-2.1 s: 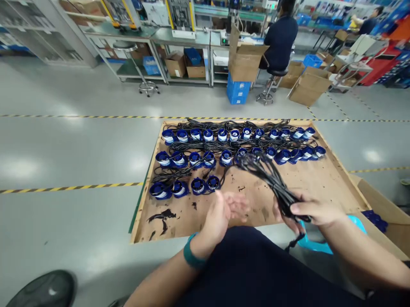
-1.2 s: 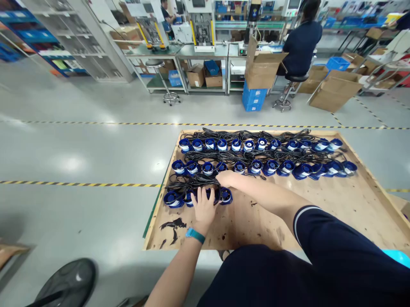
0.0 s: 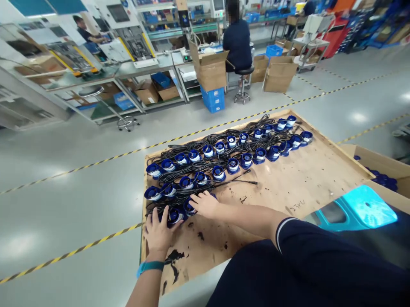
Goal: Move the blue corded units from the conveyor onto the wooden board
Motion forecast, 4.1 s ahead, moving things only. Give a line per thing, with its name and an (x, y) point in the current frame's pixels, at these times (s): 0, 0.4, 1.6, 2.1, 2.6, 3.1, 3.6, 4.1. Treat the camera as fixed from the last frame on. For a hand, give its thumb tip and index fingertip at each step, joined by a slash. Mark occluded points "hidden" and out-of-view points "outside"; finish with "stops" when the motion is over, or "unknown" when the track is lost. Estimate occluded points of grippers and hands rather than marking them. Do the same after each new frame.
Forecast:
blue unit with black cord: hidden hidden outside outside outside outside (368, 184) (246, 202)
left hand: (178, 218)/(166, 207) (206, 214)/(202, 197) unknown
right hand: (196, 213)/(190, 203) (249, 223)/(246, 207) outside outside outside outside (359, 187)/(348, 183) (241, 202)/(239, 198)

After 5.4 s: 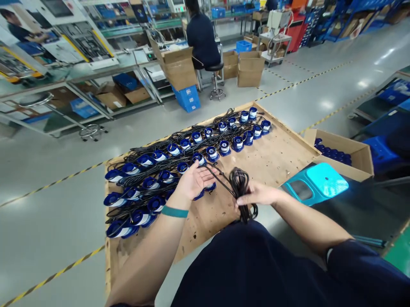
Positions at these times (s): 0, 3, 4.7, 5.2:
right hand: (240, 203)/(237, 203) (370, 267)/(383, 283) (385, 274)/(407, 304) unknown

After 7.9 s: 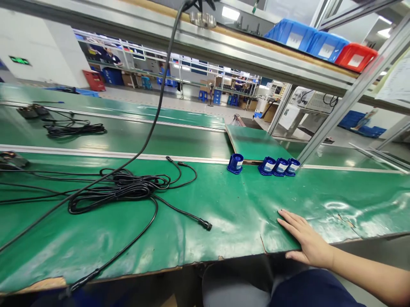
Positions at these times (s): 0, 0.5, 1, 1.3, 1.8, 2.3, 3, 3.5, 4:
blue housing with white label: hidden hidden outside (230, 185) (246, 180) (249, 173) (252, 171) (254, 165) (254, 165)
blue housing with white label: hidden hidden outside (253, 200) (259, 179) (266, 176) (270, 172) stops
right hand: (286, 257)/(278, 220) (288, 256)/(277, 220) (261, 218)/(252, 204) (262, 213)/(253, 205) (258, 213)/(253, 207) (261, 211)/(258, 209) (262, 211)/(258, 210) (260, 212)/(256, 209) (260, 213)/(254, 208)

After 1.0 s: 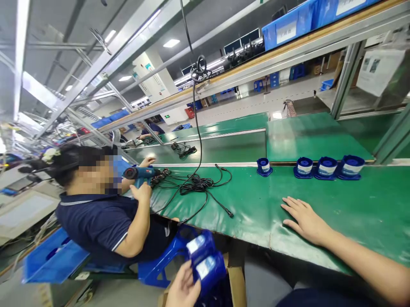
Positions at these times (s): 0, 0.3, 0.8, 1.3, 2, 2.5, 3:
blue housing with white label: (200, 246) (249, 188) (272, 182) (278, 175) (282, 173) (284, 168) (284, 168)
blue housing with white label: (210, 270) (251, 204) (272, 186) (284, 182) (289, 177) stops
left hand: (207, 271)/(198, 253) (241, 204)/(243, 192) (256, 184)/(267, 179) (272, 176)/(266, 172) (283, 174)/(275, 164) (276, 177)/(261, 160) (255, 176)/(239, 167)

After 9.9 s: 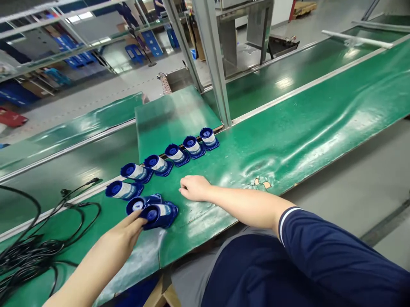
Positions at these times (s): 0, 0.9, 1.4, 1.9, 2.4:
blue housing with white label: hidden (154, 181) (154, 181) (171, 179) (163, 184)
blue housing with white label: hidden (146, 203) (141, 200) (128, 199) (133, 199)
right hand: (178, 190)/(183, 191) (178, 188)/(179, 186) (179, 188)/(180, 187) (178, 186)/(179, 168) (180, 201)/(177, 192)

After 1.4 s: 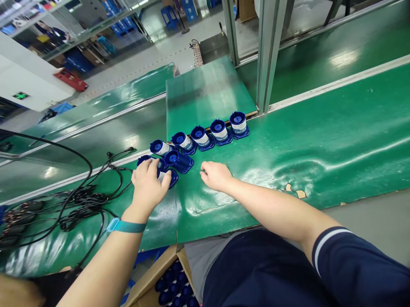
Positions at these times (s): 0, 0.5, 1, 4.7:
blue housing with white label: (179, 161) (194, 163) (187, 166) (213, 155)
blue housing with white label: (166, 177) (155, 174) (159, 175) (203, 173)
left hand: (169, 170)/(158, 159) (186, 169)/(192, 153) (172, 173)/(158, 163) (194, 166)/(188, 150)
right hand: (201, 172)/(202, 171) (201, 171)/(204, 152) (201, 187)/(198, 176) (219, 163)/(211, 150)

